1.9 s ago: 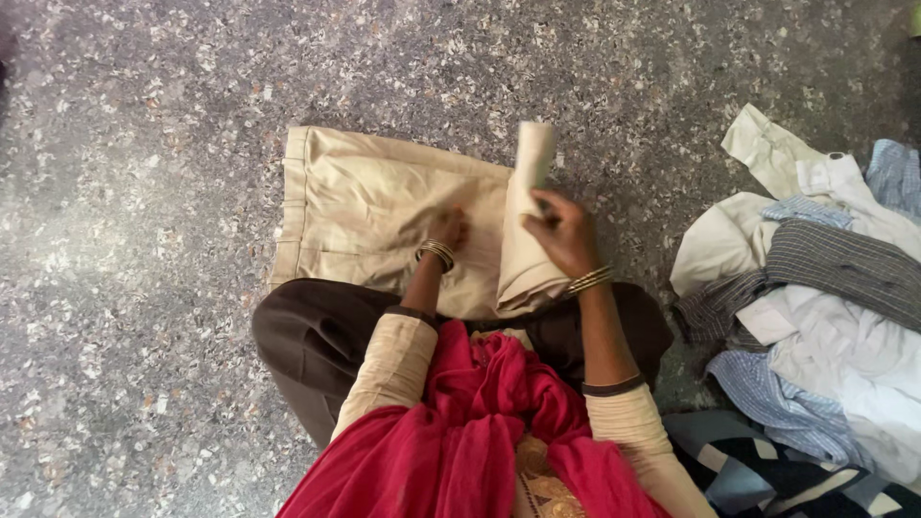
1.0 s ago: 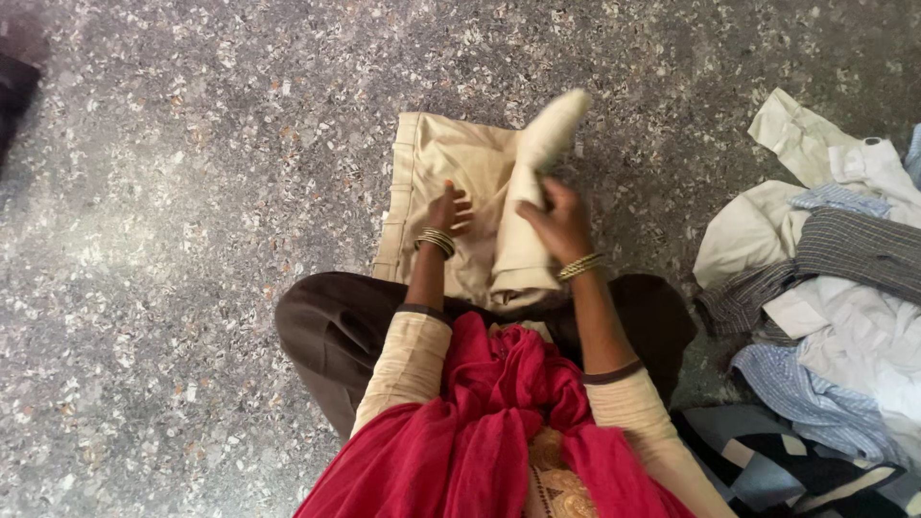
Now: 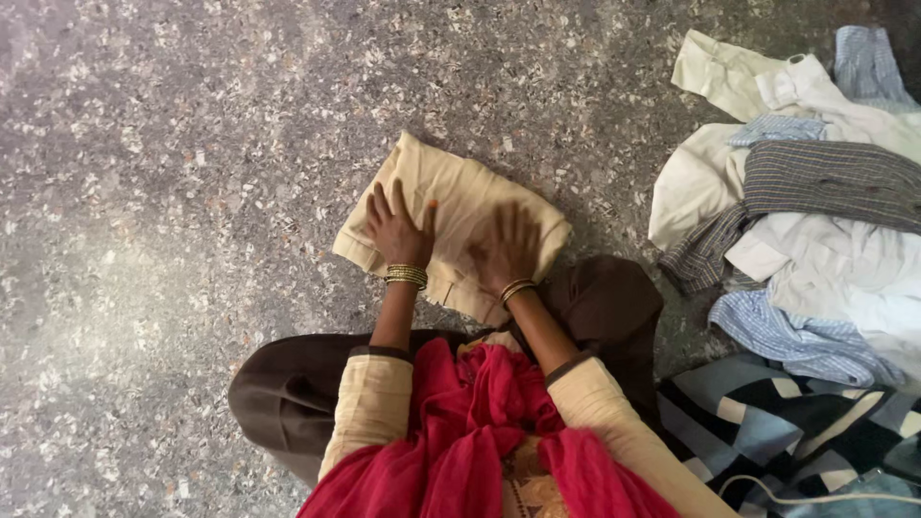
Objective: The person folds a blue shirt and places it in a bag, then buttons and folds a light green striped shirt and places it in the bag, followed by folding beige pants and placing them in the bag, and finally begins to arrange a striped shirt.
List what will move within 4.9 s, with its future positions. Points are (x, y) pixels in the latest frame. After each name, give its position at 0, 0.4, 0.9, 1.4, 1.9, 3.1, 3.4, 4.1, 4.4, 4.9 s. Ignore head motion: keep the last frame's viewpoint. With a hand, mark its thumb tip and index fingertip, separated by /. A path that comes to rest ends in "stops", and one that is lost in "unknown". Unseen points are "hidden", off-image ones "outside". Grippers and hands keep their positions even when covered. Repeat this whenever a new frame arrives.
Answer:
beige pants: (452, 223) (457, 216) (518, 215) (775, 184) outside (873, 457) (884, 457) outside outside outside
black and blue checkered bag: (799, 439) (799, 439) (799, 439) (799, 439) outside (862, 480) (881, 481) outside outside outside
left hand: (432, 208)/(400, 197) (447, 205)/(377, 171) (490, 186)/(480, 185) (780, 179)/(770, 151) outside (844, 397)/(807, 355) (844, 427)/(830, 363) outside/(907, 511) outside/(791, 512) outside/(761, 517)
right hand: (473, 234)/(504, 195) (479, 285)/(487, 258) (533, 361)/(534, 332) outside outside outside/(918, 481) outside outside outside outside

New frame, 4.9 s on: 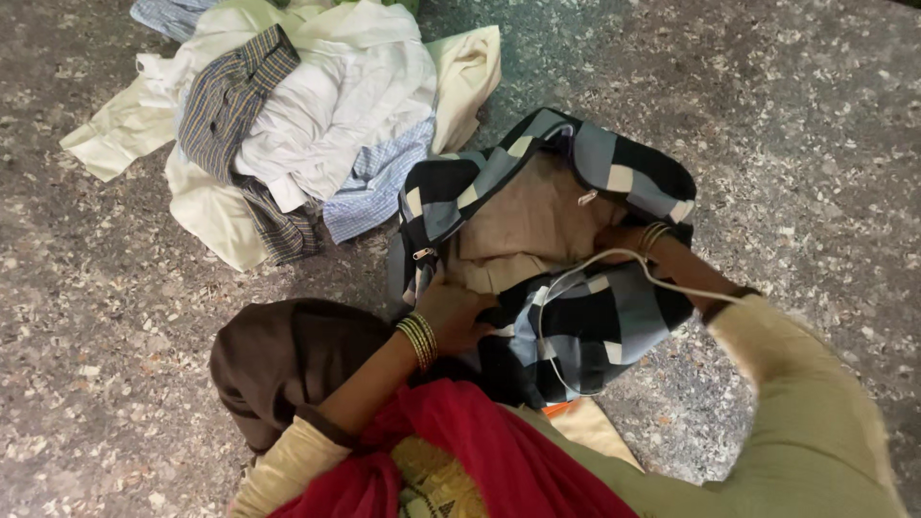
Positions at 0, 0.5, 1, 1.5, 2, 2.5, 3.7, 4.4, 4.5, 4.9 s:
beige pants: (530, 223) (543, 211) (511, 207) (506, 211) (540, 203) stops
black and blue checkered bag: (544, 256) (536, 243) (524, 258) (516, 257) (545, 241) (546, 240) (554, 232) (529, 229) stops
gray striped shirt: (227, 108) (227, 108) (227, 108) (227, 108) (227, 108) (227, 108) (227, 108) (233, 148) (263, 231) (281, 248)
left hand: (483, 330)/(483, 325) (536, 247)/(526, 209) (511, 254)/(495, 186) (505, 234)/(495, 194) (488, 260)/(489, 249) (441, 236)/(433, 228) (445, 265)/(441, 252) (230, 236)/(268, 231) (207, 240)/(257, 227) (276, 317)/(287, 310)
right hand: (584, 263)/(589, 231) (539, 289)/(535, 249) (507, 212)/(530, 162) (500, 209)/(532, 210) (592, 272)/(594, 254) (664, 252)/(657, 242) (532, 407)/(536, 402) (206, 219)/(210, 220) (232, 305)/(234, 302) (307, 205)/(279, 230)

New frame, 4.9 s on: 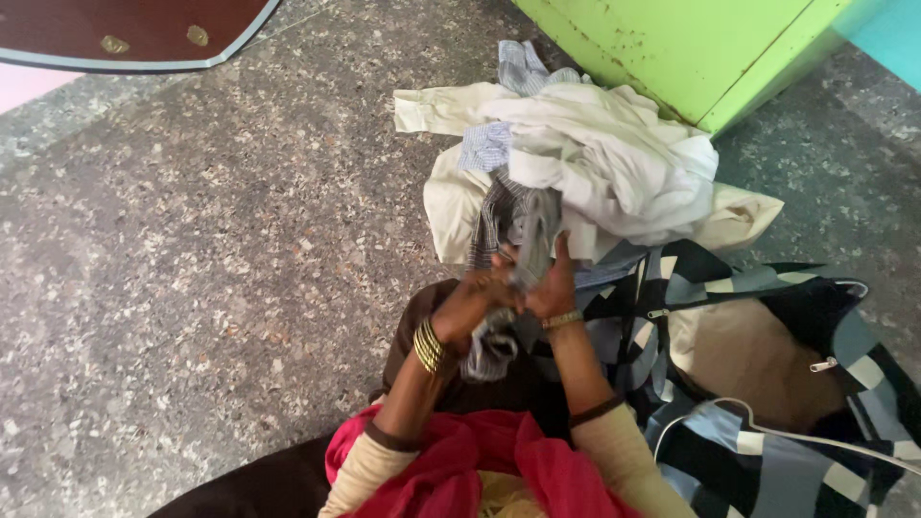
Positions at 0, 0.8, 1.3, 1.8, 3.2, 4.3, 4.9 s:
gray striped shirt: (511, 252) (335, 394) (369, 374) (388, 360) (277, 364) (95, 454) (234, 332)
left hand: (508, 299)/(519, 299) (337, 407)/(339, 388) (335, 464)/(316, 431) (262, 467)/(276, 421) (324, 403)/(278, 392) outside outside
right hand: (563, 236)/(527, 239) outside (389, 394)/(384, 382) (350, 310)/(338, 284) (277, 325)/(267, 312) (394, 219)/(389, 204) (263, 135)/(277, 129)

